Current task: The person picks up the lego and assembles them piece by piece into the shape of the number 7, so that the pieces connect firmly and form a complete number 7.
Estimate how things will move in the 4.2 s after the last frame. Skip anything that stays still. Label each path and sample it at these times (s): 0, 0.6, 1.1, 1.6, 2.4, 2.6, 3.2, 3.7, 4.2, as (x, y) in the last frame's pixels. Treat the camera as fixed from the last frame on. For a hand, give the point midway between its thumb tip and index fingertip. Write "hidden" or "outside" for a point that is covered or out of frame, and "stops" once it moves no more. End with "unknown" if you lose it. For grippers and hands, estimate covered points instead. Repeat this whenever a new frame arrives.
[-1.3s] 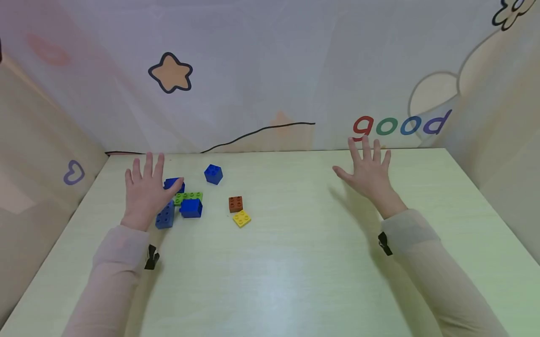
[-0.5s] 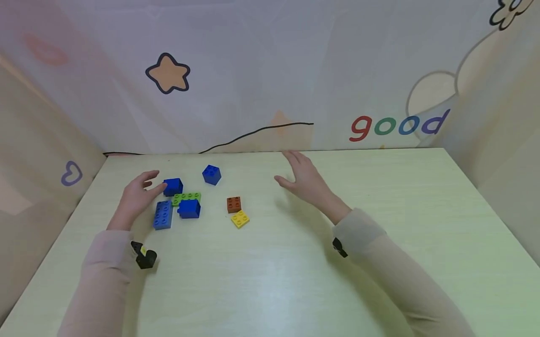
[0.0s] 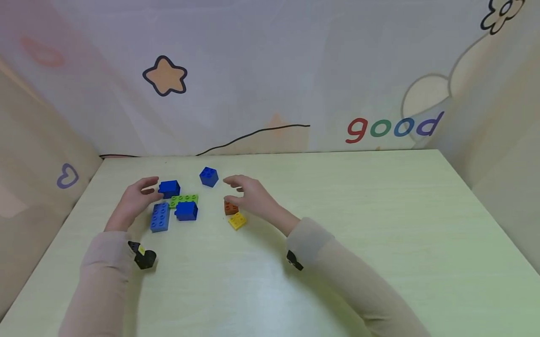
dark blue square lego brick: (186, 212) (186, 212) (186, 212) (189, 213) (196, 214) (200, 213) (217, 194) (247, 183) (271, 185)
dark blue square lego brick: (170, 189) (170, 189) (169, 190) (168, 191) (168, 192) (169, 191) (168, 186) (171, 175) (193, 170)
right hand: (230, 188) (208, 201) (198, 208) (201, 211) (206, 211) (209, 209) (225, 192) (255, 181) (277, 185)

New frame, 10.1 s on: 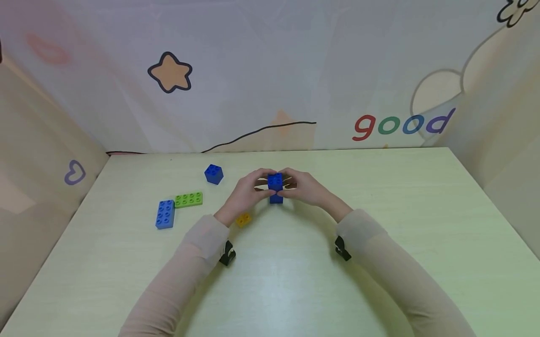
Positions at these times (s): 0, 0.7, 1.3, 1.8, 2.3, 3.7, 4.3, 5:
left hand: (278, 182) (279, 182) (278, 180) (278, 180) (278, 181) (224, 160) (220, 167) (220, 170)

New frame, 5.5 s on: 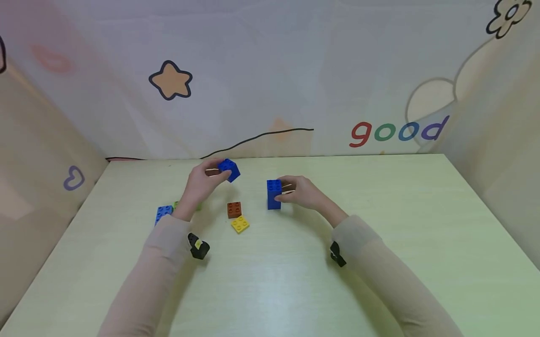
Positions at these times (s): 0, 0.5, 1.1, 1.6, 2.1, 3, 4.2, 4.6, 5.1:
dark blue square lego brick: (229, 170) (252, 170) (271, 175) stops
left hand: (233, 166) (254, 167) (271, 172) (274, 174) (274, 173) (275, 173) (275, 174) (274, 175) (256, 170)
right hand: (278, 188) (278, 188) (277, 189) (277, 189) (280, 175) stops

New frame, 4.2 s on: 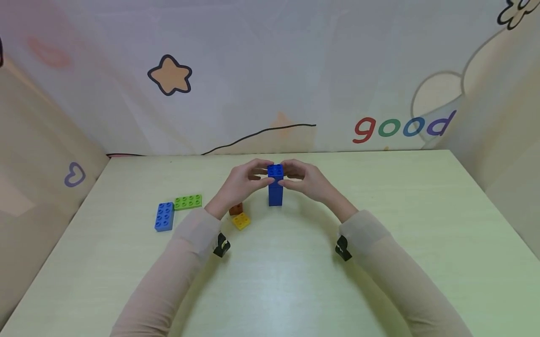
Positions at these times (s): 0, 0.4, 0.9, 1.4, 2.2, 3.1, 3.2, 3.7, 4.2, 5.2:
lime green flat lego plate: (188, 202) (188, 202) (188, 202) (188, 202) (188, 202) (189, 204) (190, 203) (195, 192) (217, 176) (267, 168)
left hand: (276, 171) (276, 172) (257, 167) (216, 180) (195, 192) (199, 201) (200, 200) (204, 190) (223, 176) (267, 171)

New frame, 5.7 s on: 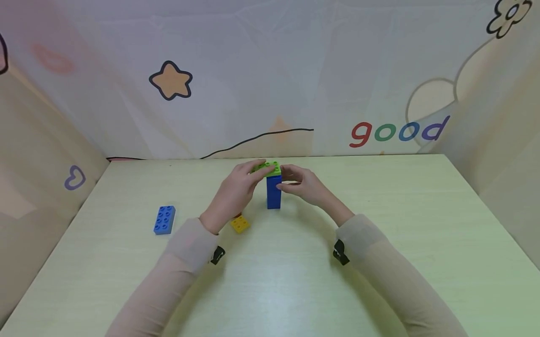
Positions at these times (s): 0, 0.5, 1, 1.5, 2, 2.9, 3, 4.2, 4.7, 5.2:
left hand: (270, 174) (269, 174) (270, 176) (270, 175) (270, 175) (269, 175) (268, 176) (252, 170) (246, 203) (246, 215)

